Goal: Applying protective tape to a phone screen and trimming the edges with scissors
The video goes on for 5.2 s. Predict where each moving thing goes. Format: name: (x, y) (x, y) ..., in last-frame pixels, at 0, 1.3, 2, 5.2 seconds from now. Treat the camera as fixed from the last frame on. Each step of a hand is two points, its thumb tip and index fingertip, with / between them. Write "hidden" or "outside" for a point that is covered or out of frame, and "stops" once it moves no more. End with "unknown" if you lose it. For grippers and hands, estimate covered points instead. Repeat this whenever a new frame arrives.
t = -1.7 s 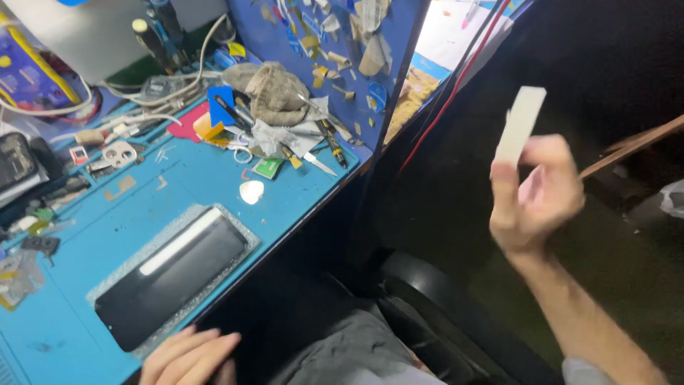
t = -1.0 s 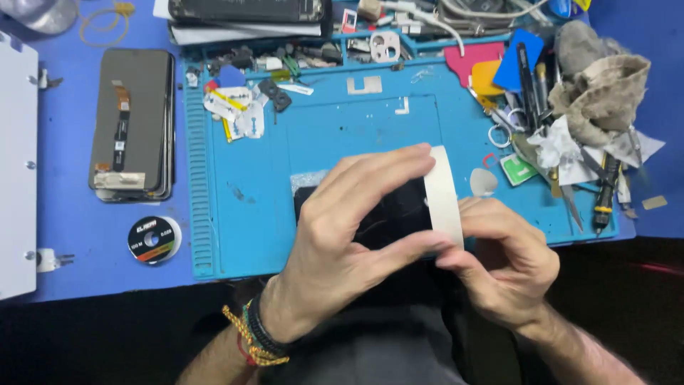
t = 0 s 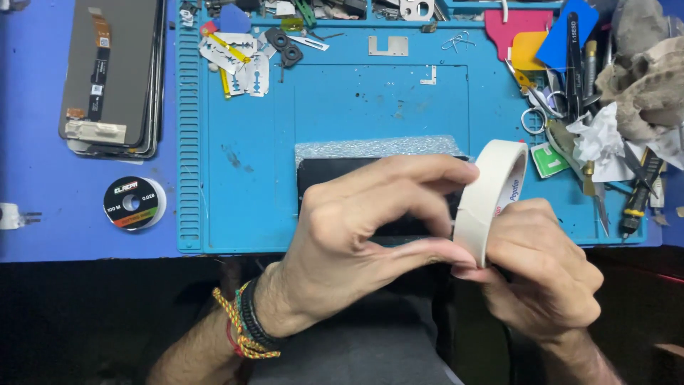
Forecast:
roll of white masking tape: (492, 203) (448, 214) (444, 217) hidden
left hand: (473, 260)/(449, 221) (356, 231)/(370, 230) (386, 231)/(382, 226) (291, 156)/(271, 175)
right hand: (463, 269)/(476, 248) (422, 276)/(440, 261) (420, 280)/(429, 251) unknown

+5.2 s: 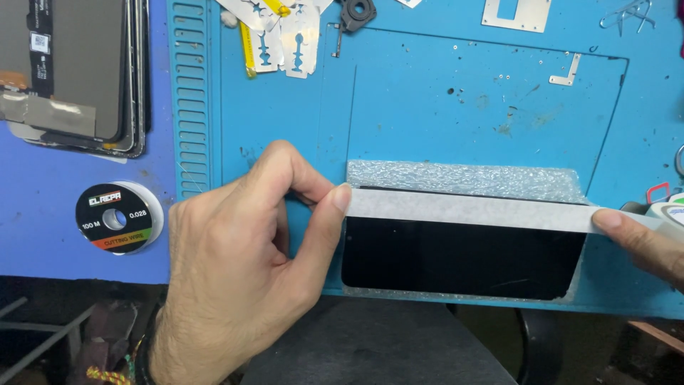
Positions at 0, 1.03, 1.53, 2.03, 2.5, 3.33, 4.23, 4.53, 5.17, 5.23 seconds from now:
roll of white masking tape: hidden hidden (678, 218) (669, 223) (663, 239) hidden outside outside outside outside
left hand: (343, 189)/(312, 217) (336, 188)/(312, 217) (333, 201)/(306, 226) (425, 379)/(379, 226) (583, 349)/(615, 239) (583, 240)/(616, 251) (605, 248)/(682, 232) outside outside outside

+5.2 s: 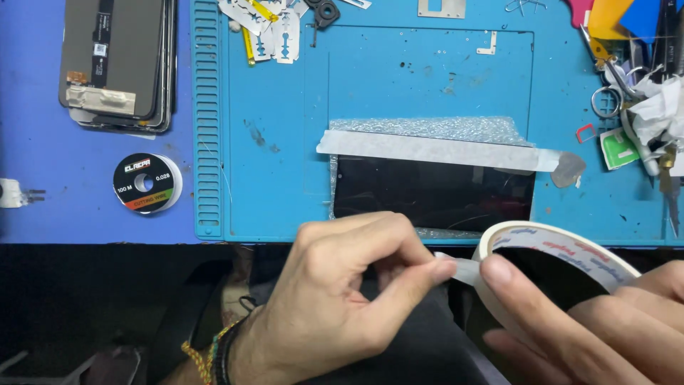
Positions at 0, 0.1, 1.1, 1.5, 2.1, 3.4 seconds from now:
roll of white masking tape: (558, 280) (575, 268) (611, 187) (613, 192) (609, 194) hidden
left hand: (448, 262)/(415, 283) (423, 244)/(391, 268) (325, 156)/(294, 184) (325, 160)/(292, 189) (326, 162)/(294, 193) (318, 170)/(298, 198)
right hand: (510, 324)/(505, 260) (525, 328)/(512, 270) (566, 247)/(552, 180) (550, 193)/(614, 224) (570, 242)/(543, 184) unknown

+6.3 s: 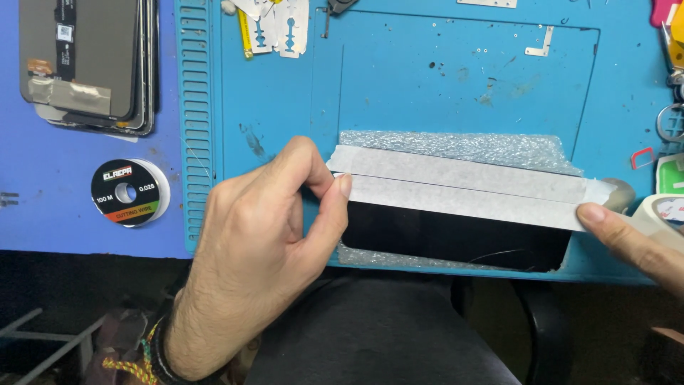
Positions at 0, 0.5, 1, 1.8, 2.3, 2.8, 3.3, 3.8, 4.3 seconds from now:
roll of white masking tape: (663, 219) (663, 221) (660, 220) (678, 219) outside (678, 258) outside outside outside
left hand: (344, 181)/(315, 209) (345, 183)/(317, 208) (342, 184)/(314, 207) (358, 276)/(340, 207) (552, 358)/(567, 221) (591, 333)/(613, 220) (599, 236)/(637, 230) (575, 228)/(599, 228) (607, 222)/outside
right hand: (598, 302)/(587, 215) (594, 289)/(589, 210) (597, 254)/(622, 246) (648, 240)/(573, 188) (652, 250)/(584, 185) (608, 260)/(649, 213) (633, 239)/(667, 265) (632, 244)/(643, 251) (635, 330)/(642, 292)

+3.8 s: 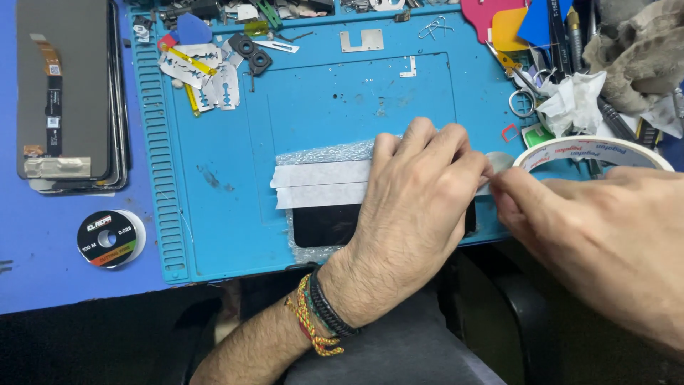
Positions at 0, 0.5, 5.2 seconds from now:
roll of white masking tape: (590, 171) (598, 210) (559, 188)
left hand: (452, 183)/(465, 178) (464, 170)/(512, 128) (274, 216)/(253, 244)
right hand: (504, 189)/(517, 194) (516, 249)/(508, 217) (557, 300)/(491, 186)

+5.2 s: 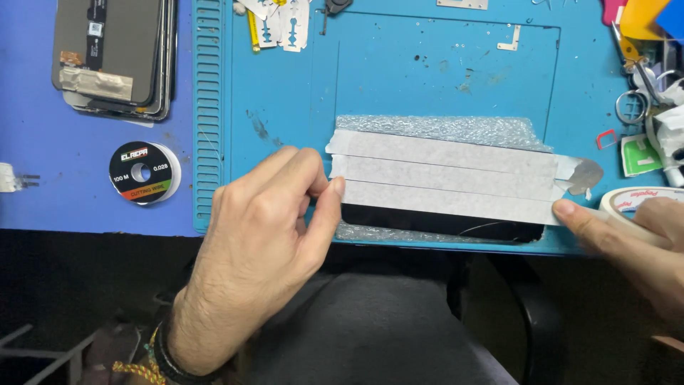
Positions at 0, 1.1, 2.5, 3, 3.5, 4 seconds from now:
roll of white masking tape: (643, 212) (669, 217) outside outside (662, 345) hidden
left hand: (335, 185)/(309, 212) (508, 297)/(484, 195) (567, 217)/(572, 218) (593, 236)/outside (531, 337)/(520, 339) (393, 281)/(362, 306)
right hand: (600, 326)/(563, 194) (628, 246)/(556, 188) (620, 238)/(603, 247) (617, 318)/(620, 286) (560, 371)/(535, 316) unknown

